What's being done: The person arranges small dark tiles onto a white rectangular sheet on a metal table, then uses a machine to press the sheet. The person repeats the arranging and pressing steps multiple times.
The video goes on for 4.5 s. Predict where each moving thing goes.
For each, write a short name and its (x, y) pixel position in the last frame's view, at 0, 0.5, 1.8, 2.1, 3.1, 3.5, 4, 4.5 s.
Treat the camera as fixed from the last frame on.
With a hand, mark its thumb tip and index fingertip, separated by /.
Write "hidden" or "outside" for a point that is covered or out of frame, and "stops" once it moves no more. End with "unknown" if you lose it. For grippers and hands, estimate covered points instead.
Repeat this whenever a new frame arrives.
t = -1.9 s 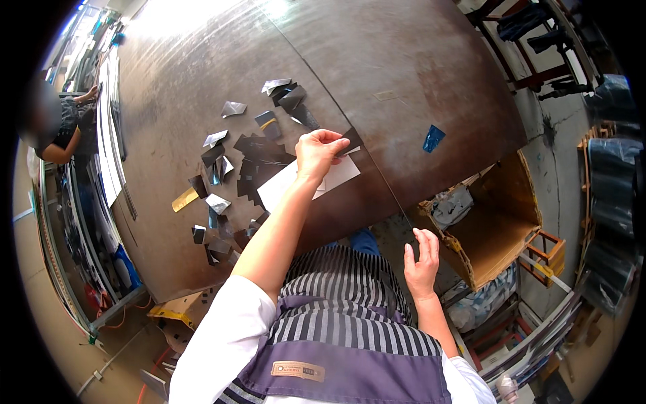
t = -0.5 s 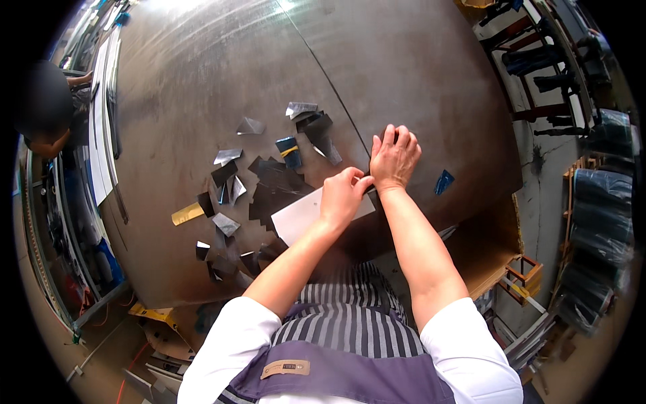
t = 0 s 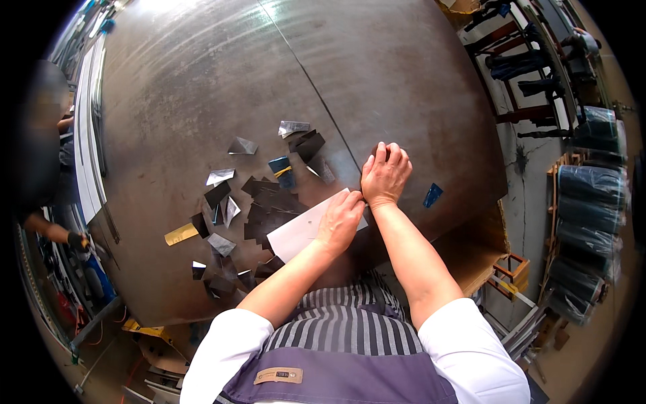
thin dark rod: (343, 139) (348, 145) (352, 146) (365, 185) (363, 183) (372, 203) (374, 187) (379, 186)
white rectangular sheet: (312, 226) (311, 221) (336, 232) stops
small patch with white backing: (359, 192) (361, 187) (354, 192) (399, 224) (399, 224) (398, 161) (396, 142) (396, 142)
left hand: (358, 212)/(361, 205) (355, 205)/(360, 199) (366, 170)/(358, 159) (371, 223)/(386, 205) (380, 224)/(399, 214) (391, 191)/(409, 165) (377, 254)/(393, 221) (381, 253)/(398, 218)
right hand: (372, 158)/(382, 144) (374, 152)/(383, 142) (405, 264)/(407, 252) (419, 290)/(420, 280) (405, 281)/(407, 269) (404, 281)/(405, 270) (408, 277)/(407, 266) (411, 274)/(412, 268)

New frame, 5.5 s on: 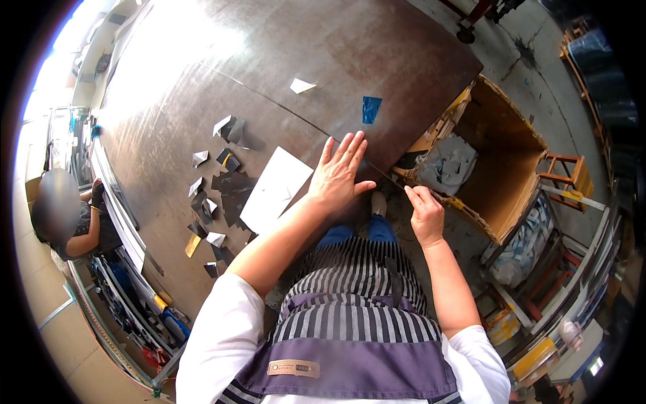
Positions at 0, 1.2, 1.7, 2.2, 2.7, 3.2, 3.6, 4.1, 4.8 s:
thin dark rod: (313, 125) (325, 125) (352, 162) hidden hidden hidden hidden hidden hidden
left hand: (374, 183)/(364, 141) (417, 140)/(408, 103) (374, 266)/(393, 260) (359, 285)/(370, 285) (394, 310)/(405, 307) (336, 323)/(342, 314) (289, 311)/(289, 304) (297, 287)/(295, 279) (312, 271)/(306, 261)
right hand: (415, 200)/(407, 188) (451, 221)/(452, 213) (452, 245)/(452, 239) (487, 366)/(492, 363) (469, 351)/(472, 339) (403, 217)/(404, 208) (349, 179)/(360, 150) (364, 151)/(359, 140) (290, 167)/(283, 164)

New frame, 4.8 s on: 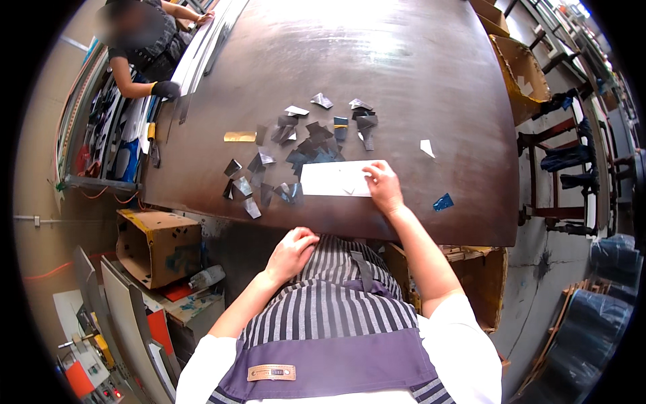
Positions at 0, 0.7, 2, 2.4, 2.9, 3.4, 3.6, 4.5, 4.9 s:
thin rod with tapered dark strip: hidden hidden (213, 87) (213, 87) (213, 87) (222, 45) (209, 44) outside outside
small dark triangular patch: hidden hidden (346, 178) (305, 163) hidden hidden hidden hidden hidden
left hand: (312, 248)/(317, 239) (338, 209)/(340, 188) (346, 188)/(348, 186) (299, 167)/(296, 163) (239, 146)/(231, 136) (230, 106)/(227, 106) (218, 111)/(214, 111) outside outside
right hand: (367, 177)/(365, 170) (346, 189)/(342, 179) (354, 191)/(356, 180) (374, 187)/(372, 174) (377, 191)/(374, 178) (381, 195)/(379, 183) (381, 194)/(379, 183) (288, 239)/(283, 235) (230, 356)/(227, 355)

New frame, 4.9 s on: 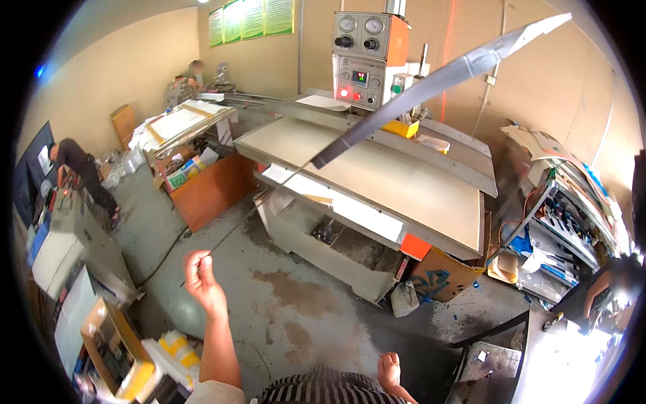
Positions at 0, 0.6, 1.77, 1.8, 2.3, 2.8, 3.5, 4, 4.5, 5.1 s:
thin rod with tapered dark strip: (317, 163) (319, 122) (346, 168) (346, 169) (345, 157) stops
left hand: (206, 257)/(207, 257) (236, 144)/(237, 144) (298, 138)/(300, 136) (298, 137)/(300, 135) (293, 178)/(296, 177) (290, 189)/(294, 188) (302, 197)/(308, 196) (303, 201)/(309, 202) (293, 222)/(299, 224) (310, 295)/(315, 302)
right hand: (379, 362)/(380, 357) (355, 229)/(358, 224) (347, 179)/(356, 180) (347, 179)/(356, 180) (349, 179)/(358, 180) (401, 109)/(405, 92) (316, 261)/(319, 264) (306, 310)/(305, 313) (270, 307)/(270, 312) (272, 356)/(274, 358)

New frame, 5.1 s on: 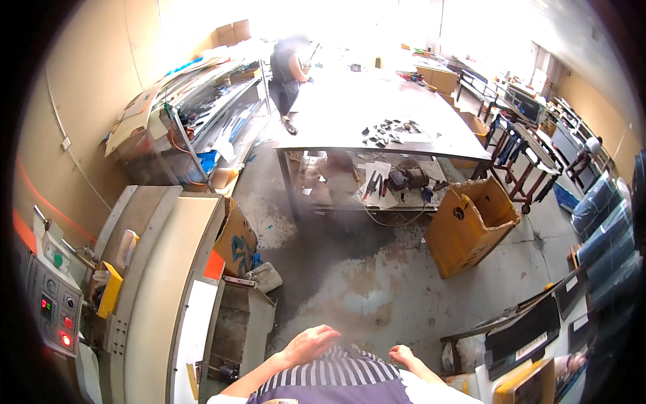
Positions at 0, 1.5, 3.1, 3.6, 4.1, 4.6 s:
left hand: (334, 344)/(338, 336) outside outside/(204, 400) (163, 374)/(147, 373) (146, 358)/(136, 359) (151, 369)/(140, 366)
right hand: (389, 355)/(388, 353) (380, 375)/(381, 374) (239, 386)/(239, 382) (286, 370)/(286, 365) (347, 376)/(350, 370) (355, 383)/(358, 379)

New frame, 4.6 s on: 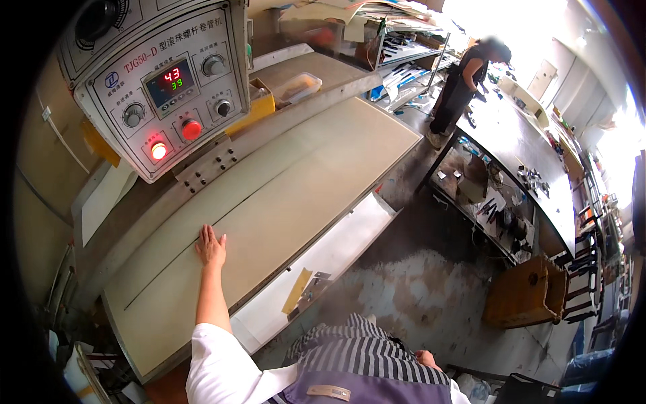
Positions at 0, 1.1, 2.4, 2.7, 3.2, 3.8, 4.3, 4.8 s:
thin rod with tapered dark strip: (220, 219) (252, 227) (299, 202) (291, 209) (295, 204) (286, 211) (300, 206) (290, 214)
left hand: (222, 237)/(209, 227) (250, 250)/(236, 237) stops
right hand: (412, 358)/(412, 356) (356, 243)/(353, 238) (323, 201)/(327, 178) unknown

